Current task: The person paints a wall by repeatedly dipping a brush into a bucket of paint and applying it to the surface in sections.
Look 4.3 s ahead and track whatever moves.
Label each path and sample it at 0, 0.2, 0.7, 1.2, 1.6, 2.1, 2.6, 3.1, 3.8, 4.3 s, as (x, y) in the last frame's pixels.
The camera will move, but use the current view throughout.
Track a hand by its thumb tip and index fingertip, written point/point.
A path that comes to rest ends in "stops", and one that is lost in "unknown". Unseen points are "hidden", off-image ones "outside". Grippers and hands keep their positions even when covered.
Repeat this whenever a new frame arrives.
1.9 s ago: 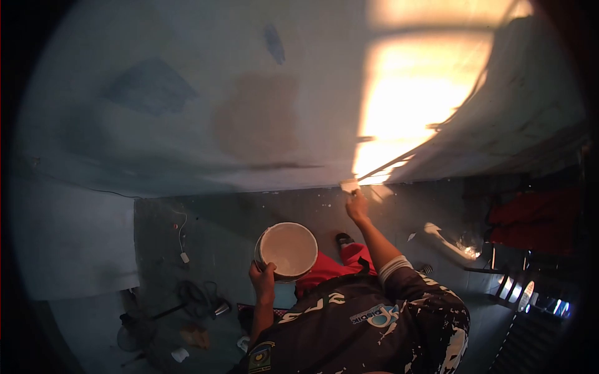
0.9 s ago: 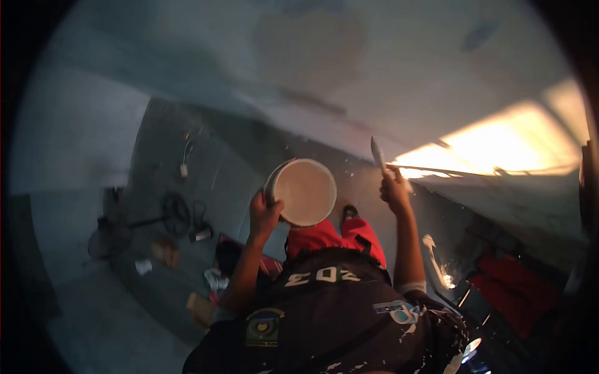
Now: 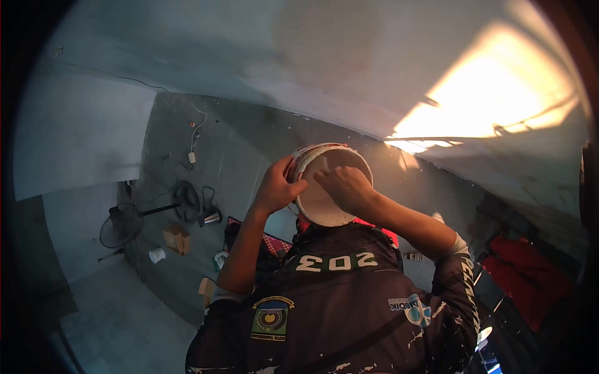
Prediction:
white paint bucket: (329, 184) (333, 186) (333, 188) (331, 186) (339, 175) (355, 176) (345, 172) (338, 173) stops
wide paintbrush: (324, 167) (322, 171) (309, 182) (336, 189) (376, 185) (387, 201) (446, 148) (514, 126) (483, 126) (436, 134)
left hand: (303, 179)/(296, 173) (304, 181)/(293, 176) (304, 183)/(293, 178) (305, 182)/(293, 179) (313, 177)/(313, 167) (330, 173)/(331, 164) (317, 176)/(314, 167) (312, 179)/(308, 168) stops
right hand: (332, 185)/(328, 177) (327, 182)/(323, 173) (317, 193)/(317, 191) (358, 194)/(357, 188) (398, 199)/(389, 208) (407, 216)/(401, 221) (445, 159)/(439, 164) (507, 148)/(500, 154) (480, 139)/(474, 146) (438, 142)/(435, 150)

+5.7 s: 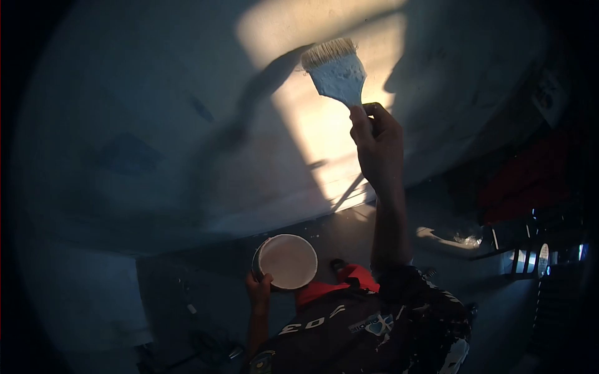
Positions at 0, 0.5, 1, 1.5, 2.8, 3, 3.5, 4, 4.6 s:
wide paintbrush: (340, 79) (341, 187) outside (351, 120) outside (346, 111) outside (334, 146) (290, 267)
right hand: (352, 111)/(352, 126) (345, 186)/(346, 195) (335, 19)/(327, 30) (359, 123)/(358, 130) (358, 19)/(351, 27) (350, 123)/(346, 130) outside (344, 148)/(343, 157) (308, 267)/(299, 262)

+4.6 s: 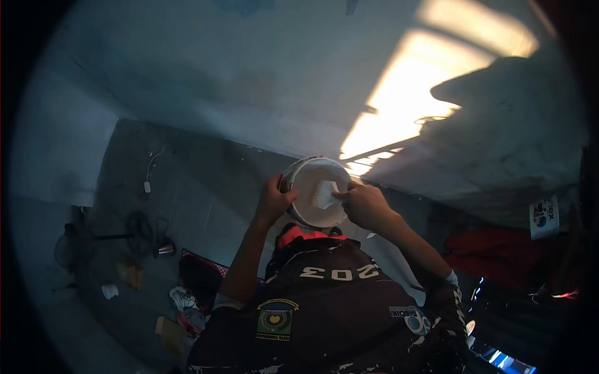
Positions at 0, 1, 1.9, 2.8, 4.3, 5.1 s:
white paint bucket: (317, 192) (318, 192) (313, 187) (312, 193) (307, 184) (307, 183)
wide paintbrush: (327, 194) (317, 190) (334, 195) (327, 200) hidden (546, 62)
right hand: (346, 202)/(338, 193) (334, 195)/(330, 190) (353, 207)/(348, 205) (343, 214)/(341, 211) unknown

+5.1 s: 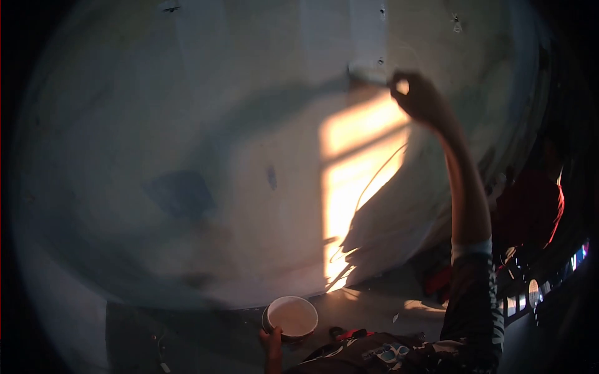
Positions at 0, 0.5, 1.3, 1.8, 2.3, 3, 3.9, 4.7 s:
white paint bucket: (291, 318) (295, 321) (303, 353) (339, 350) (346, 345) (345, 342) (347, 338) (356, 325)
wide paintbrush: (373, 77) (374, 29) (375, 66) (375, 101) (426, 30) (379, 200) (391, 161) (423, 59)
left hand: (279, 326)/(272, 324) (284, 329)/(276, 327) (293, 362)/(285, 359) (333, 363)/(323, 362) (341, 358)/(330, 357) (340, 355)/(329, 355) (341, 350)/(328, 350) (349, 337)/(337, 337)
right hand: (394, 84)/(394, 82) (399, 32)/(398, 36) (392, 64)/(394, 66) (381, 112)/(378, 109) (428, 35)/(432, 29) (397, 190)/(395, 187) (396, 178)/(395, 172) (427, 77)/(425, 68)

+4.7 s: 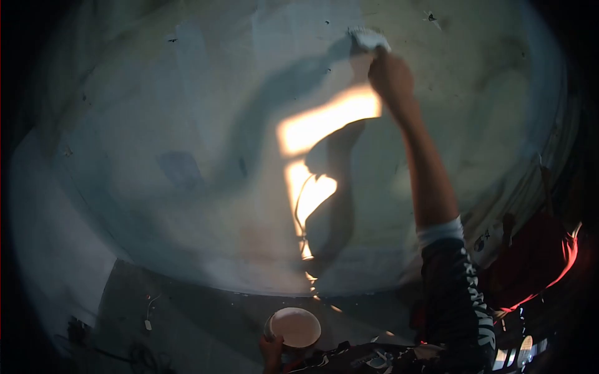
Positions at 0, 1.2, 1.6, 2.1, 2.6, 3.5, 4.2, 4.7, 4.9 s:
white paint bucket: (294, 329) (295, 334) (291, 330) (288, 337) (277, 343) (278, 351) (275, 356) stops
wide paintbrush: (372, 42) (391, 102) (368, 225) (367, 166) (353, 244) (348, 264) (350, 245) (343, 241) (346, 228)
left hand: (280, 337)/(273, 333) (283, 340)/(275, 337) (278, 338)/(273, 333) (275, 346)/(269, 345) (264, 352)/(260, 347) (264, 361)/(258, 361) (261, 367)/(256, 365) stops
right hand: (378, 63)/(380, 54) (393, 124)/(394, 113) (372, 224)/(375, 220) (363, 187)/(367, 175) (356, 247)/(359, 244) (348, 266)/(351, 263) (348, 257)/(351, 251) (343, 247)/(348, 243) (342, 246)/(345, 241)

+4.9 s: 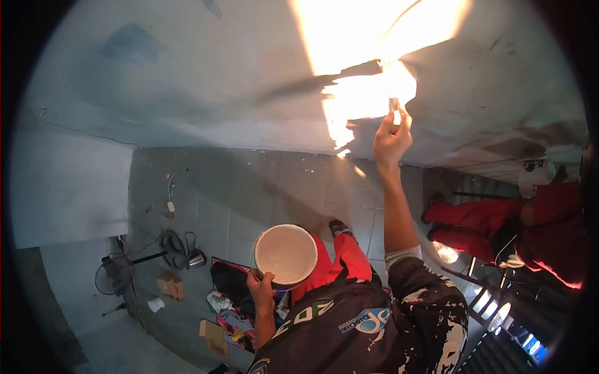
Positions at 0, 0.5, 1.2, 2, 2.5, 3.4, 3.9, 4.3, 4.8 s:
white paint bucket: (285, 255) (275, 258) (226, 265) (194, 284) (167, 265) (138, 240) (132, 225) (127, 210) (117, 189)
wide paintbrush: (399, 89) (335, 167) (230, 261) (198, 282) (168, 260) (138, 235) (131, 221) (127, 205) (117, 182)
left hand: (270, 272)/(266, 266) (262, 276)/(257, 276) (222, 277)/(220, 274) (194, 293)/(193, 293) (168, 278)/(167, 280) (136, 251)/(138, 255) (130, 252)/(134, 252) (137, 248)/(141, 249) (151, 257)/(155, 258)
right hand: (389, 114)/(394, 107) (341, 174)/(347, 166) (234, 259)/(228, 251) (202, 284)/(202, 280) (167, 241)/(176, 231) (139, 229)/(147, 229) (129, 219)/(135, 220) (125, 204)/(131, 204) (116, 181)/(121, 180)

